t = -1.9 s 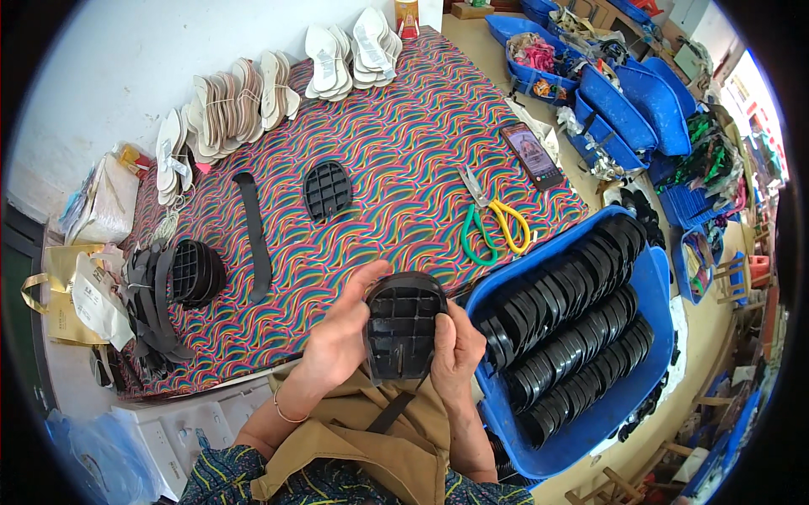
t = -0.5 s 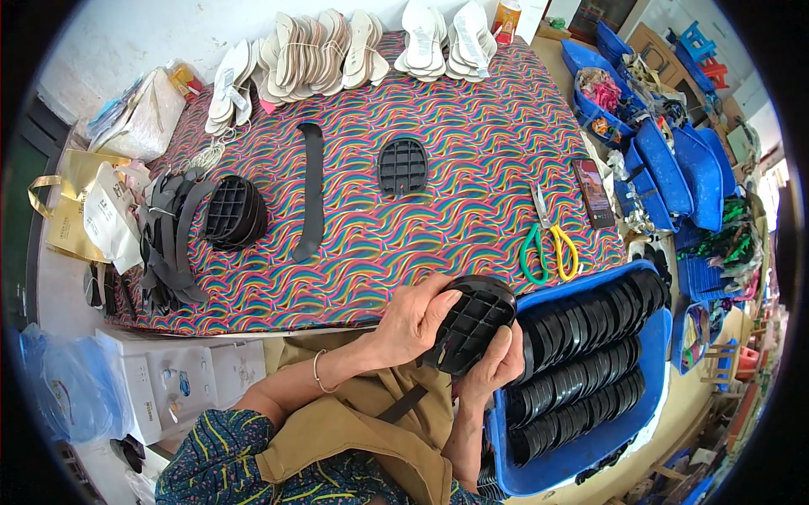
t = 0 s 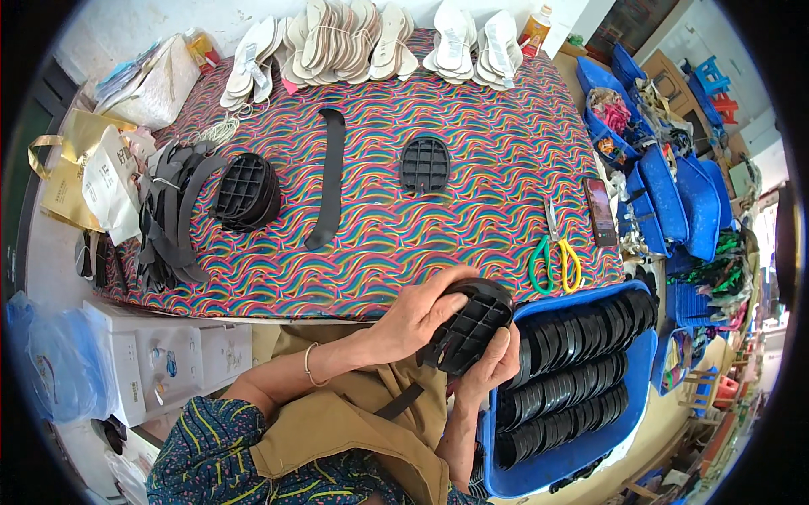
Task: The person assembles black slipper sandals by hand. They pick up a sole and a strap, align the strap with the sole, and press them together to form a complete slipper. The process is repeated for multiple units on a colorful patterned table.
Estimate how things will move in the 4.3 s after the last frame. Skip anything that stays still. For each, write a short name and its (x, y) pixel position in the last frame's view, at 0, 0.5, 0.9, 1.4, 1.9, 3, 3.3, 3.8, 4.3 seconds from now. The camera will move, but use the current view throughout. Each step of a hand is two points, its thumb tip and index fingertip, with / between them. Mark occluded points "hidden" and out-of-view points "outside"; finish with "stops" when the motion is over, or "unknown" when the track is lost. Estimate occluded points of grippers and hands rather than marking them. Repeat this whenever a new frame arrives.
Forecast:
black plastic heel sole with grid: (468, 327) (423, 344) (409, 345) (419, 333) (431, 323) (443, 292) (440, 297) (434, 308) (432, 302)
left hand: (467, 304)/(473, 269) (432, 346)/(469, 285) (424, 348)/(463, 295) (433, 333)/(462, 276) (440, 317)/(455, 258) (442, 293)/(441, 242) (442, 295)/(442, 244) (442, 303)/(445, 257) (438, 303)/(445, 268)
right hand: (504, 328)/(495, 311) (481, 314)/(458, 309) (446, 318)/(445, 308) (463, 314)/(461, 294) (479, 307)/(475, 287) (458, 321)/(464, 294) (471, 305)/(475, 277) (479, 298)/(476, 277) (467, 297)/(470, 279)

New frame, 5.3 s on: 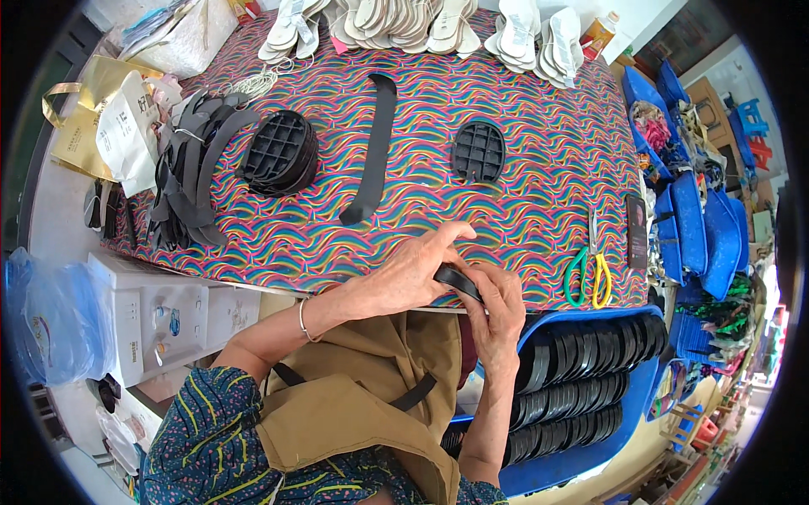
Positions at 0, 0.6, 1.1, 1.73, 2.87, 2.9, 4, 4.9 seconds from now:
black plastic heel sole with grid: (458, 283) (448, 273) (457, 271) (466, 265) (476, 259) (477, 259) (481, 259) (465, 256)
left hand: (450, 284)/(470, 233) (456, 284)/(459, 223) (450, 270)/(458, 252) (447, 259)/(453, 235) (453, 229)/(461, 219) (451, 228)/(459, 219) (459, 263)/(481, 247) (462, 260)/(474, 246)
right hand: (460, 298)/(469, 268) (451, 285)/(452, 258) (459, 279)/(470, 254) (467, 267)/(477, 247) (489, 255)/(500, 238) (490, 255)/(501, 238) (481, 266)/(493, 252) (472, 265)/(487, 276)

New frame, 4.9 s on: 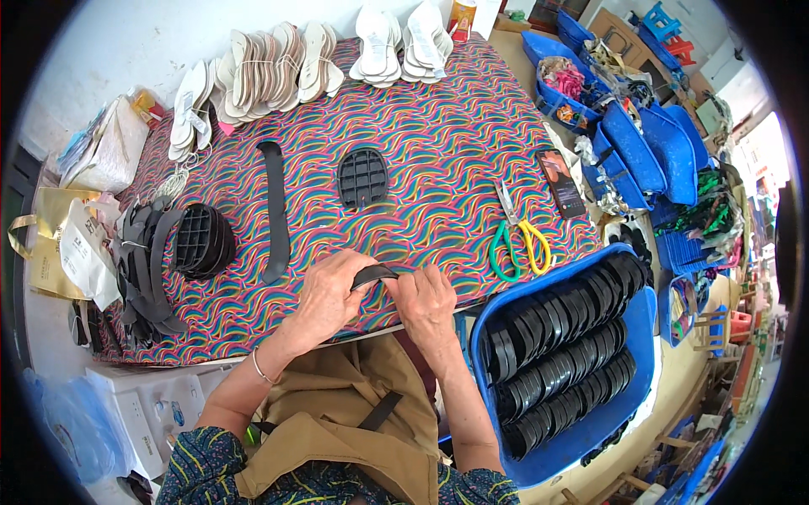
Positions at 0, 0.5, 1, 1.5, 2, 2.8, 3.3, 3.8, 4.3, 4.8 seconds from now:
black plastic heel sole with grid: (374, 276) (385, 282) (347, 312) (273, 287) (232, 301) (209, 319) (211, 329) (217, 317) (232, 308) (175, 206)
left hand: (372, 281)/(375, 265) (373, 287)/(385, 265) (319, 327)/(331, 335) (224, 284)/(257, 265) (198, 271)/(226, 275) (188, 299)/(206, 290) (192, 299)/(208, 296) (191, 290)/(209, 276) (236, 374)/(209, 250) (197, 213)/(174, 176)
right hand: (388, 283)/(404, 287) (391, 283)/(403, 292) (398, 274)/(367, 283) (330, 284)/(316, 279) (277, 296)/(274, 276) (226, 286)/(240, 282) (222, 297)/(245, 316) (246, 295)/(252, 286) (277, 268)/(264, 260) (288, 257)/(308, 234)

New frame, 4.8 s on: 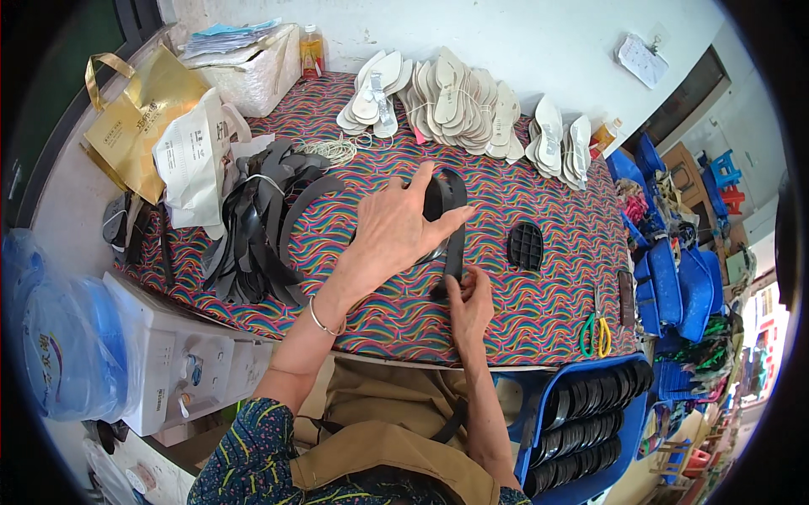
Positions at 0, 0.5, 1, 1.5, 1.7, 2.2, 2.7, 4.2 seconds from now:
black plastic heel sole with grid: (437, 198) (420, 200) (400, 218) stops
black plastic heel sole with grid: (525, 246) (525, 246) (525, 246) (525, 246) (525, 246) (525, 246) (525, 246) (504, 292)
black curved strap: hidden hidden (465, 243) (482, 316) (521, 319) (527, 329) (592, 391) (569, 348)
black curved strap: (455, 245) (447, 234) (464, 243) (480, 309) (518, 314) (524, 317) (432, 206) (457, 235)
left hand: (461, 219)/(426, 164) (439, 216)/(417, 170) (467, 245)/(451, 224) (491, 300)/(497, 276) (507, 335)/(522, 308) (528, 328)/(530, 331) (452, 194)/(452, 189) (504, 283)/(505, 267)
right hand: (449, 281)/(469, 269) (445, 283)/(465, 266) (469, 293)/(478, 285) (480, 370)/(482, 358) (522, 341)/(526, 332) (533, 322)/(529, 319) (623, 385)/(621, 374) (567, 355)/(565, 348)

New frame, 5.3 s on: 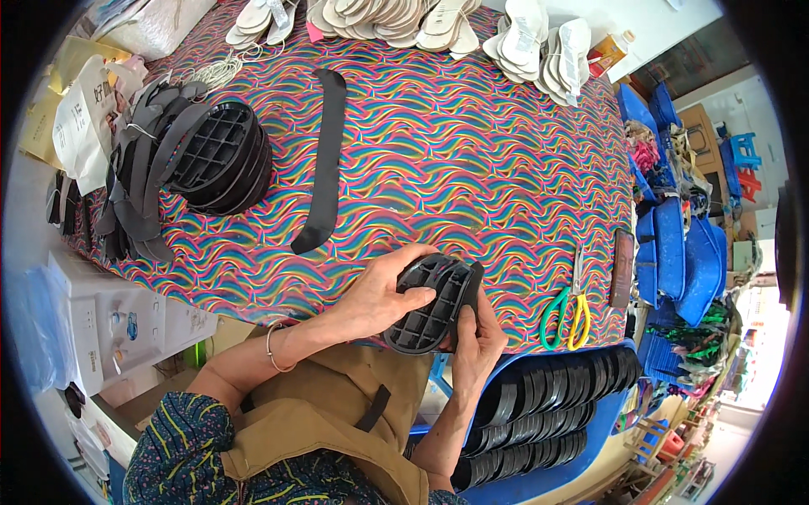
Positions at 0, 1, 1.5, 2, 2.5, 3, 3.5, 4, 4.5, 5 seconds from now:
black plastic heel sole with grid: (427, 303) (439, 296) (442, 293) (436, 298) (403, 364) (419, 351) (397, 365) (385, 384) (396, 363) (411, 342)
black curved strap: (468, 303) (470, 309) (469, 310) (472, 305) (430, 330) (457, 364) (455, 366) (437, 376) (425, 337) (437, 294)
left hand: (435, 296)/(444, 258) (440, 282)/(446, 246) (450, 280)/(450, 236) (439, 293)/(427, 242) (401, 325)/(423, 295) (408, 350)/(455, 310) (371, 361)/(451, 325) (388, 386)/(409, 362) (394, 351)/(406, 310) (424, 325)/(428, 279)
right hand: (467, 309)/(477, 278) (449, 343)/(452, 317) (445, 349)/(442, 328) (458, 342)/(465, 314) (452, 352)/(450, 328) (473, 369)/(464, 334) (507, 371)/(505, 368) (489, 391)/(500, 376) (441, 390)/(444, 386) (442, 366)/(437, 363)

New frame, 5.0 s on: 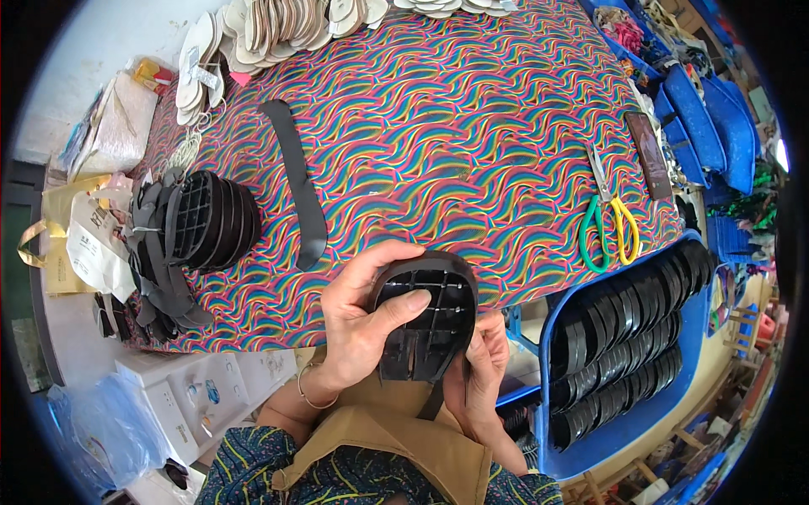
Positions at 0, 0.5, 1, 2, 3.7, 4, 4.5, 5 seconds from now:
black plastic heel sole with grid: (423, 318) (464, 295) (468, 278) (480, 286) (468, 300) (469, 296) (493, 295) (530, 282)
black curved strap: (436, 259) (479, 239) (481, 230) (493, 239) (478, 247) (480, 240) (503, 235) (544, 220)
left hand: (425, 297)/(414, 248) (454, 276)/(456, 230) (450, 261)/(454, 216) (465, 273)/(460, 230) (465, 283)/(444, 243) (475, 277)/(455, 233) (463, 282)/(486, 213) (476, 290)/(498, 259)
right hand: (475, 332)/(473, 329) (498, 306)/(494, 288) (490, 311)/(493, 284) (484, 333)/(483, 308) (503, 294)/(500, 267) (516, 287)/(511, 259) (540, 269)/(524, 255) (578, 266)/(558, 259)

